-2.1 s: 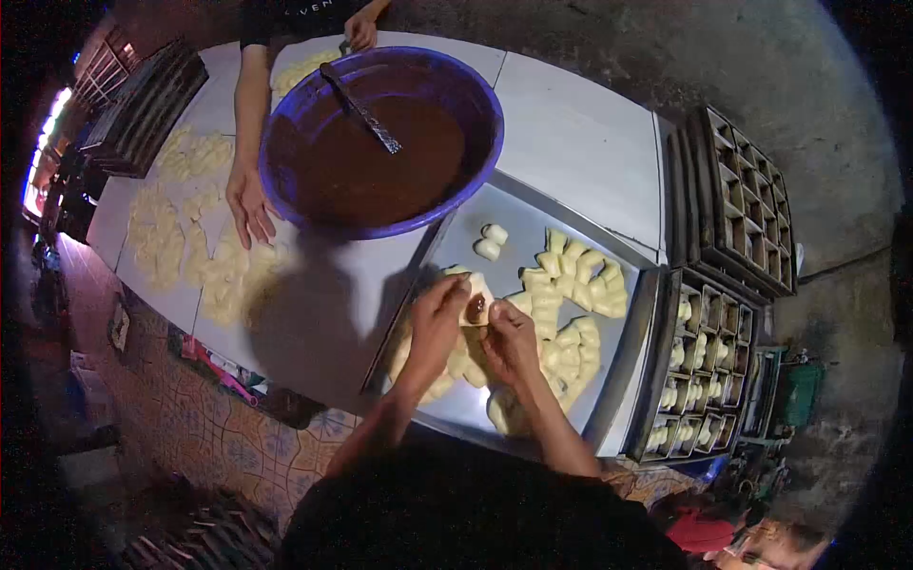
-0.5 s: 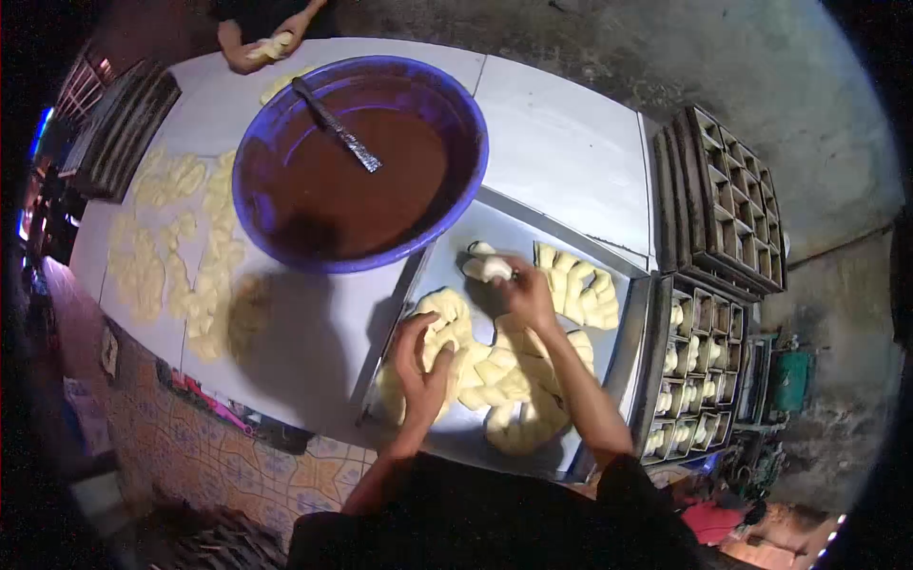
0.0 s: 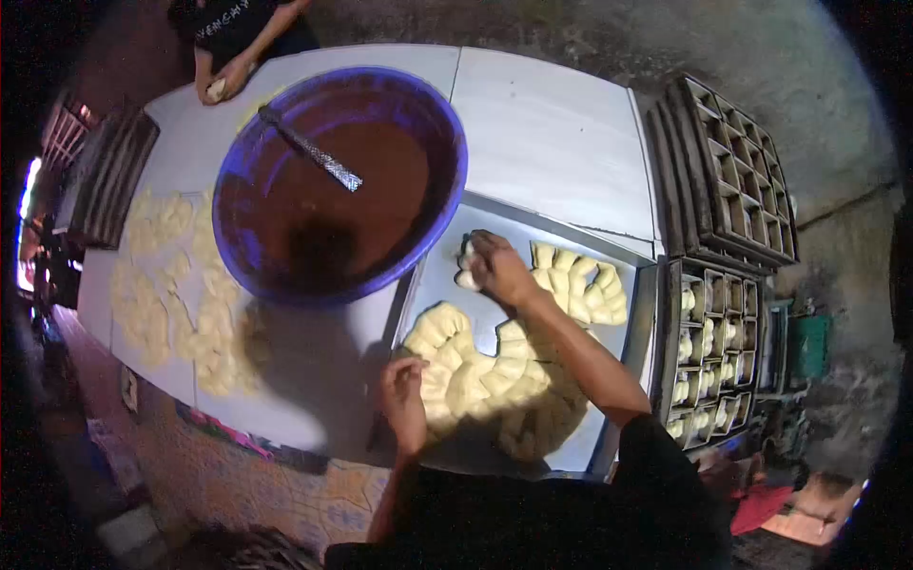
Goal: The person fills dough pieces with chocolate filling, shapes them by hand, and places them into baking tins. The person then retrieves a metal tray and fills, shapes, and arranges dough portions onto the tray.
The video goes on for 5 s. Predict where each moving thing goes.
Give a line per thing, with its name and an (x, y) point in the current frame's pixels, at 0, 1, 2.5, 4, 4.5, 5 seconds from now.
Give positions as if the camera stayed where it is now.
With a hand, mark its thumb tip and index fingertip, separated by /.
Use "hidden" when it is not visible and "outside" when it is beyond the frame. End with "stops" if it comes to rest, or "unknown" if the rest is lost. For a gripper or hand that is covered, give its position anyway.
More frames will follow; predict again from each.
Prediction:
chocolate-filled dough piece: (469, 252) (733, 286) hidden hidden hidden hidden
pair of shaped dough rolls: (466, 274) (727, 285) hidden hidden hidden hidden
chocolate-filled dough piece: hidden hidden (525, 386) (451, 291) (499, 379) (503, 407)
left hand: (417, 367)/(415, 363) (587, 393)/(582, 390) (506, 385)/(530, 369) (430, 265)/(447, 269) (483, 392)/(488, 374) (501, 438)/(503, 414)
right hand: (473, 266)/(474, 238) (722, 285)/(738, 287) (550, 410)/(541, 386) (503, 332)/(486, 305) (508, 385)/(506, 370) (523, 415)/(523, 408)

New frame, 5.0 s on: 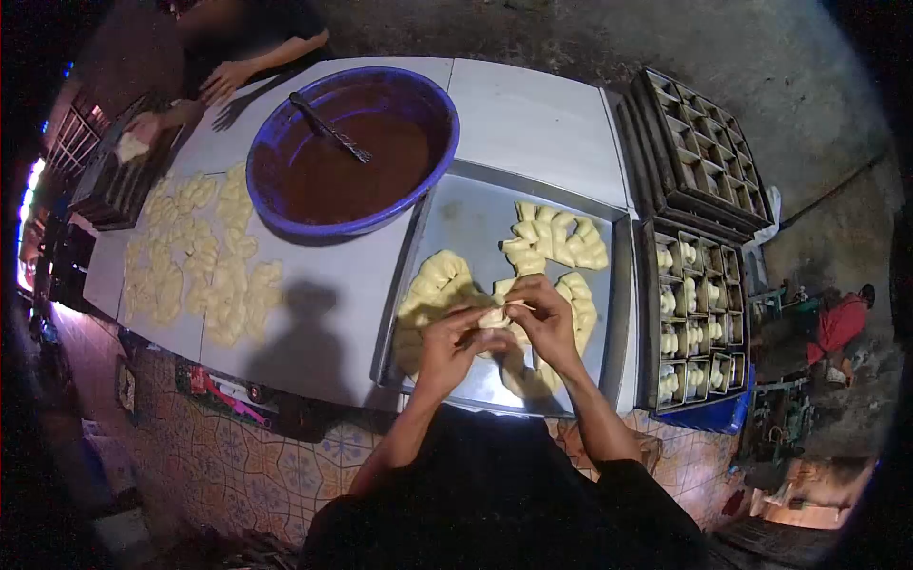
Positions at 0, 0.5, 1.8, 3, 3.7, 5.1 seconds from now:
chocolate-filled dough piece: (494, 316) (485, 325) (474, 237) stops
chocolate-filled dough piece: hidden hidden (512, 280) (421, 195) (477, 308) (481, 306)
left hand: (492, 330)/(493, 309) (483, 311)/(477, 313) (503, 303)/(491, 274) (420, 172)/(425, 196) (473, 311)/(475, 291) (477, 287)/(465, 269)
right hand: (510, 306)/(510, 303) (485, 308)/(480, 297) (514, 267)/(534, 236) (482, 249)/(476, 233) (486, 327)/(483, 309) (477, 295)/(462, 282)

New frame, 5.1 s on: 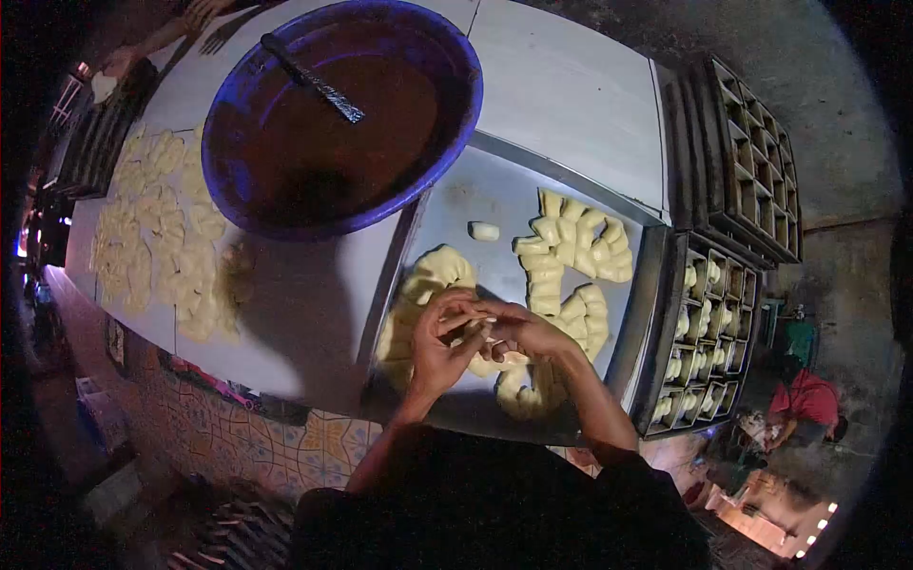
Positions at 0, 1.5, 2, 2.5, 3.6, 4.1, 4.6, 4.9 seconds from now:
chocolate-filled dough piece: (485, 336) (487, 217) stops
chocolate-filled dough piece: hidden (512, 364) (501, 299) (416, 175) (506, 367) (506, 379) (514, 380) (502, 377)
left hand: (484, 325)/(472, 301) (513, 378)/(506, 354) (370, 295)/(471, 249) (400, 134)/(421, 185) (493, 368)/(493, 347) (492, 373)/(498, 357) (502, 387)/(505, 367) (496, 368)/(490, 355)
right hand: (483, 328)/(466, 304) (522, 359)/(521, 338) (534, 398)/(505, 276) (516, 297)/(499, 256) (521, 371)/(519, 355) (513, 392)/(511, 382) (522, 375)/(522, 365) (506, 364)/(503, 357)

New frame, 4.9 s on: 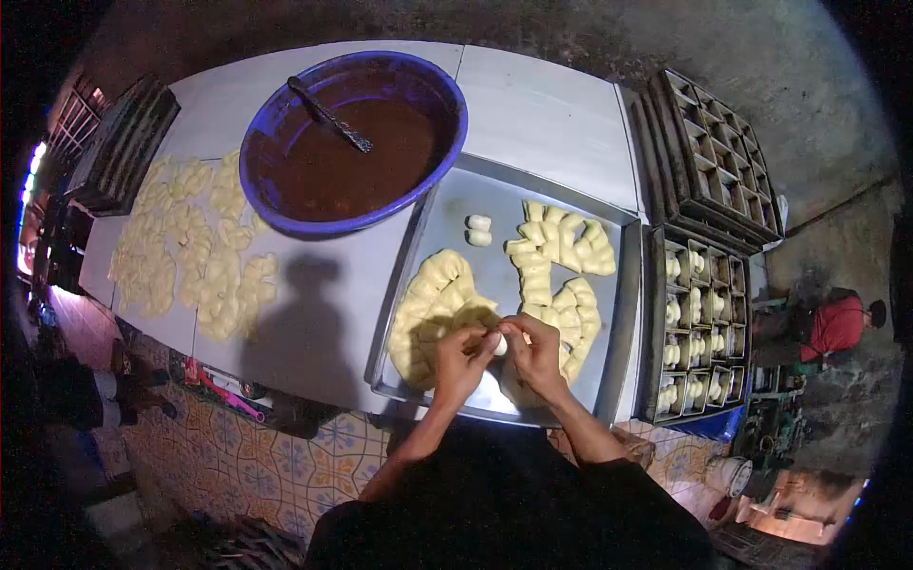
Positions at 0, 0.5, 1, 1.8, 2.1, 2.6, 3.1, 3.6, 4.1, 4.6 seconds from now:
chocolate-filled dough piece: (479, 238) (479, 238) (477, 236) (733, 265) hidden hidden hidden hidden hidden hidden
chocolate-filled dough piece: (479, 222) (479, 222) (477, 224) (734, 264) hidden hidden hidden hidden hidden hidden
chocolate-filled dough piece: (499, 343) (482, 198) (480, 212) (738, 263) hidden hidden hidden hidden hidden hidden
chocolate-filled dough piece: hidden hidden hidden hidden hidden hidden hidden (629, 313) (574, 372) (545, 370)
left hand: (494, 335)/(488, 326) (448, 294)/(442, 274) (424, 305)/(427, 308) (568, 301)/(565, 305) (576, 318)/(571, 317) (541, 336)/(537, 331) (521, 353)/(512, 325) (531, 369)/(523, 329) (573, 386)/(576, 333) (524, 340)/(534, 332)
right hand: (502, 329)/(499, 325) (488, 213)/(482, 196) (475, 245)/(469, 212) (729, 258)/(736, 261) (722, 263)/(728, 261) (713, 269)/(711, 262) (597, 328)/(588, 314) (627, 320)/(631, 309) (584, 363)/(584, 345) (566, 390)/(565, 365)

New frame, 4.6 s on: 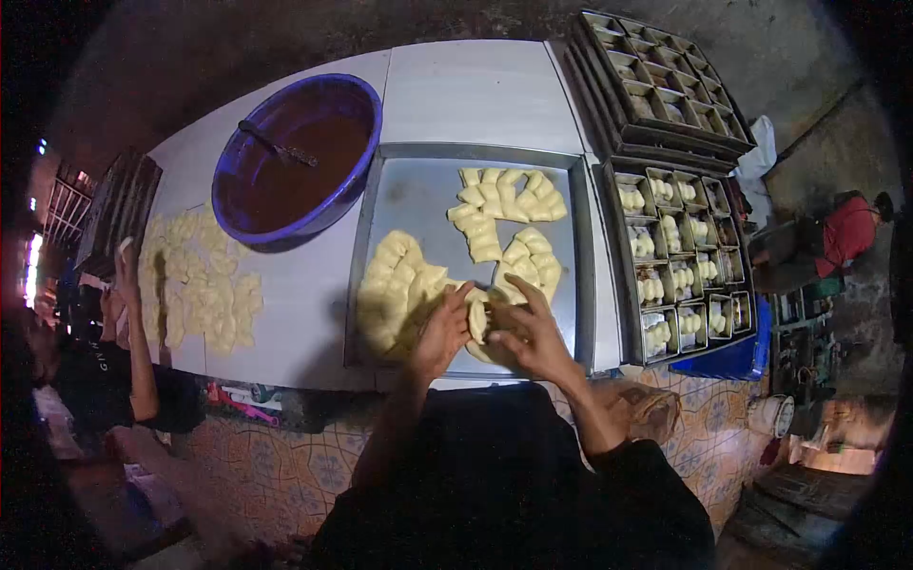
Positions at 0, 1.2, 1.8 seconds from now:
chocolate-filled dough piece: (478, 316) hidden (430, 264)
left hand: (446, 289)/(470, 284) (312, 135)/(331, 155) (393, 241)/(422, 240)
right hand: (501, 332)/(495, 307) (446, 273)/(453, 226) (455, 265)/(445, 265)

